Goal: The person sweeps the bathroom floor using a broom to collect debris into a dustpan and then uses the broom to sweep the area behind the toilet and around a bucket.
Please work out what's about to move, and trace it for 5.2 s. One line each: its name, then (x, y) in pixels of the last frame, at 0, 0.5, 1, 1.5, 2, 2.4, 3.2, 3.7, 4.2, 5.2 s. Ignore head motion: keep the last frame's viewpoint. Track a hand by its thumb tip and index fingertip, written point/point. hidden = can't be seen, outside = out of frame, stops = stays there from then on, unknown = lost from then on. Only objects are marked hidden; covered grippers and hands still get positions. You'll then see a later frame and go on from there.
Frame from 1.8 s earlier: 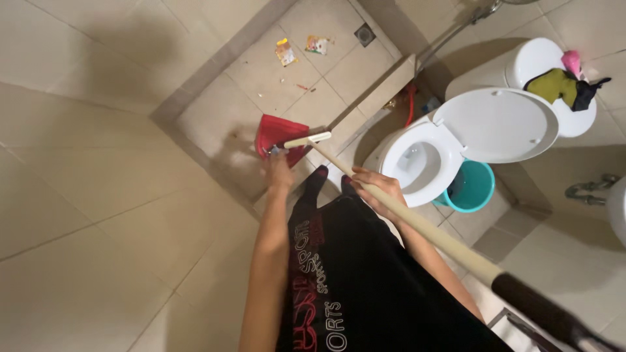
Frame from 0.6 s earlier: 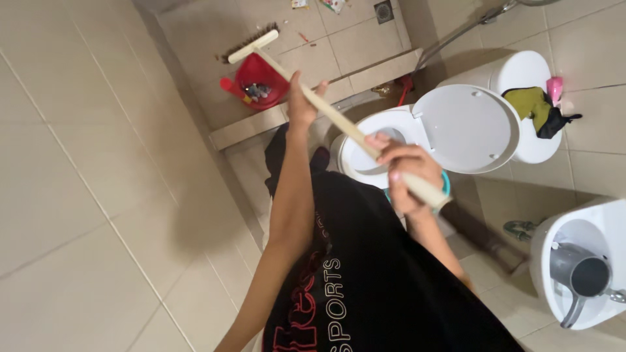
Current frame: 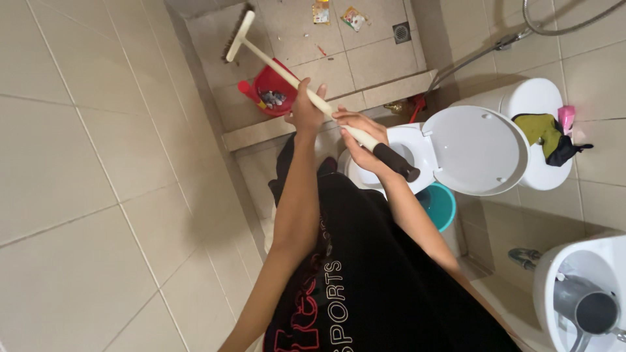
cream long-handled broom: (311, 96) (282, 80) (274, 53) (312, 29) (281, 29) (267, 26) (313, 39) (311, 27) (319, 47) (350, 94)
yellow and white sachet wrapper: (321, 12) (321, 12) (321, 12) (321, 12) (321, 12) (321, 12) (321, 12) (321, 12) (321, 12) (336, 49)
left hand: (325, 90)/(310, 82) (308, 83)/(293, 76) (315, 72)/(300, 68) (346, 58)/(336, 55) (312, 54)/(305, 37) (279, 43)/(285, 48) (342, 66)/(330, 52) (325, 44)/(323, 47) (329, 61)/(334, 66) (345, 95)/(349, 98)
right hand: (344, 129)/(340, 125) (326, 118)/(320, 119) (330, 120)/(330, 110) (347, 106)/(345, 101) (329, 72)/(329, 66) (285, 60)/(285, 52) (335, 68)/(335, 63) (320, 71)/(324, 60) (328, 92)/(330, 80) (370, 143)/(371, 137)

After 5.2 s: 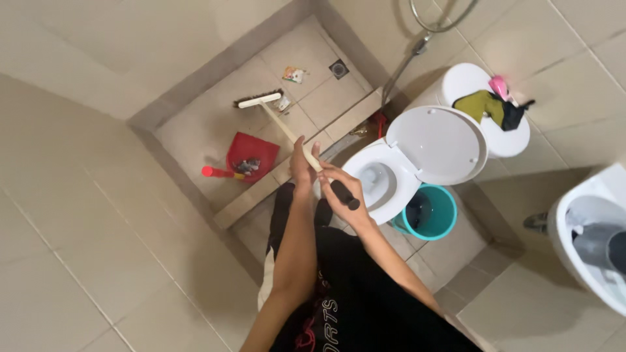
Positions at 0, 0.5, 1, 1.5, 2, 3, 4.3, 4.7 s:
cream long-handled broom: (295, 141) (318, 124) (332, 80) (317, 86) (317, 101) (304, 151) (314, 69) (333, 77)
left hand: (297, 141)/(304, 141) (342, 128)/(331, 120) (350, 102)/(343, 90) (325, 105)/(320, 100) (327, 122)/(322, 117) (324, 159)/(317, 148) (337, 85)/(333, 87) (344, 102)/(344, 100)
right hand: (322, 179)/(320, 173) (351, 163)/(349, 158) (339, 122)/(338, 117) (309, 122)/(310, 115) (312, 140)/(315, 128) (311, 206)/(311, 197) (311, 99)/(311, 92) (321, 103)/(322, 97)

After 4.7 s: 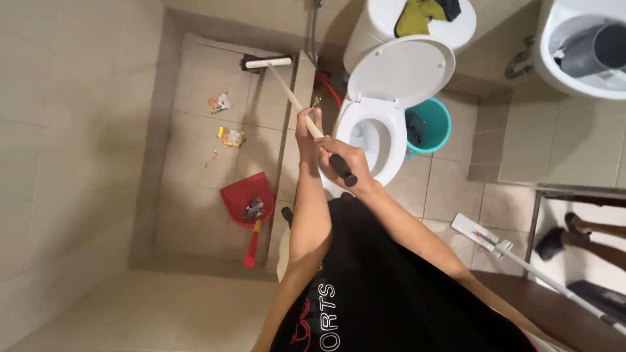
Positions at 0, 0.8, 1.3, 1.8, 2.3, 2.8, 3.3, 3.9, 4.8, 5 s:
cream long-handled broom: (299, 108) (324, 164) (344, 190) (326, 175) (279, 142) (235, 157) (245, 192) (303, 210) (246, 236) (235, 231)
left hand: (317, 114)/(315, 111) (343, 153)/(334, 158) (359, 166)/(333, 170) (343, 152)/(324, 154) (301, 122)/(287, 118) (271, 136)/(248, 135) (256, 165)/(246, 159) (312, 175)/(296, 180) (259, 194)/(248, 198) (251, 194)/(239, 197)
right hand: (322, 150)/(320, 144) (370, 201)/(364, 199) (403, 216)/(396, 214) (389, 212)/(384, 216) (323, 183)/(315, 183) (270, 186)/(263, 184) (288, 215)/(280, 222) (360, 228)/(354, 234) (299, 280)/(287, 277) (287, 264)/(275, 261)

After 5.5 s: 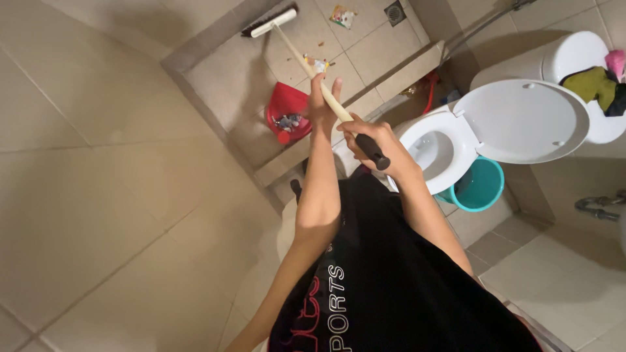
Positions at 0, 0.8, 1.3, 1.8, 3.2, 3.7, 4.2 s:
cream long-handled broom: (316, 79) (330, 82) (347, 104) (370, 121) (388, 149) (395, 148) (380, 124)
left hand: (340, 82)/(325, 75) (348, 102)/(333, 81) (363, 117)/(342, 102) (385, 125)/(361, 109) (400, 145)/(376, 132) (405, 140)/(382, 127) (392, 119)/(375, 108)
right hand: (354, 145)/(343, 132) (374, 138)/(369, 128) (389, 176)/(387, 152) (419, 189)/(416, 167) (434, 225)/(446, 223) (447, 221)/(458, 223) (428, 203)/(445, 206)

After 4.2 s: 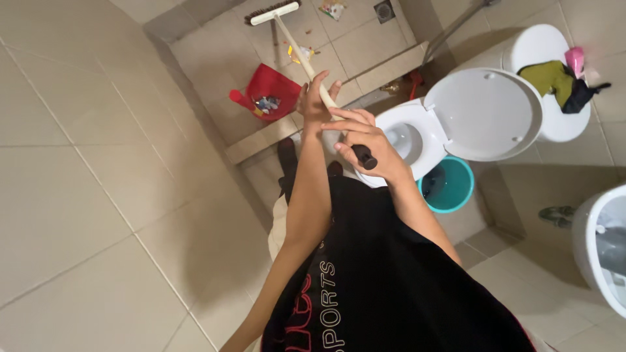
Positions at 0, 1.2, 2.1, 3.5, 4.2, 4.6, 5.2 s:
cream long-handled broom: (313, 76) (267, 14) (272, 12) (329, 131) (334, 98) (319, 72) (322, 60)
left hand: (340, 86)/(326, 74) (303, 35)/(295, 36) (306, 43)/(298, 44) (357, 165)/(349, 164) (357, 145)/(358, 137) (347, 110)/(337, 111) (352, 102)/(339, 102)
right hand: (336, 147)/(353, 152) (265, 48)/(283, 57) (272, 31)/(283, 53) (339, 189)/(345, 196) (362, 156)/(368, 169) (341, 120)/(345, 136) (353, 97)/(352, 119)

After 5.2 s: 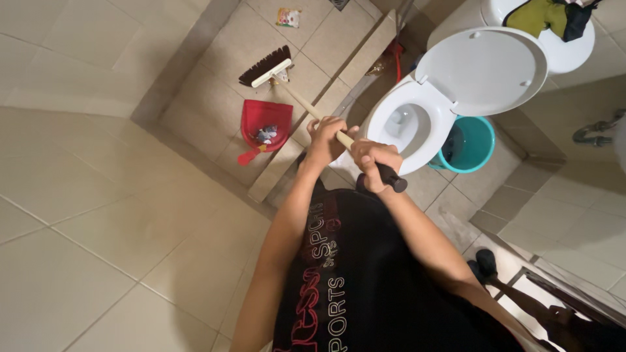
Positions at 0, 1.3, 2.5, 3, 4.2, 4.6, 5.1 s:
cream long-handled broom: (315, 113) (371, 164) (370, 87) (344, 56) (365, 104) (381, 141) (393, 136)
yellow and white sachet wrapper: (280, 76) (341, 130) (284, 78) stops
white, orange and green wrapper: (289, 17) (289, 17) (289, 17) (289, 17) (311, 52) (328, 88) (336, 95)
left hand: (355, 130)/(342, 136) (386, 159)/(377, 159) (387, 91)/(380, 96) (358, 74)/(353, 72) (380, 121)/(371, 114) (391, 150)/(382, 144) (405, 148)/(396, 143)
right hand: (364, 153)/(369, 167) (419, 217)/(419, 220) (393, 154)/(401, 161) (344, 108)/(350, 111) (376, 172)/(384, 172) (399, 212)/(407, 211) (426, 207)/(432, 208)

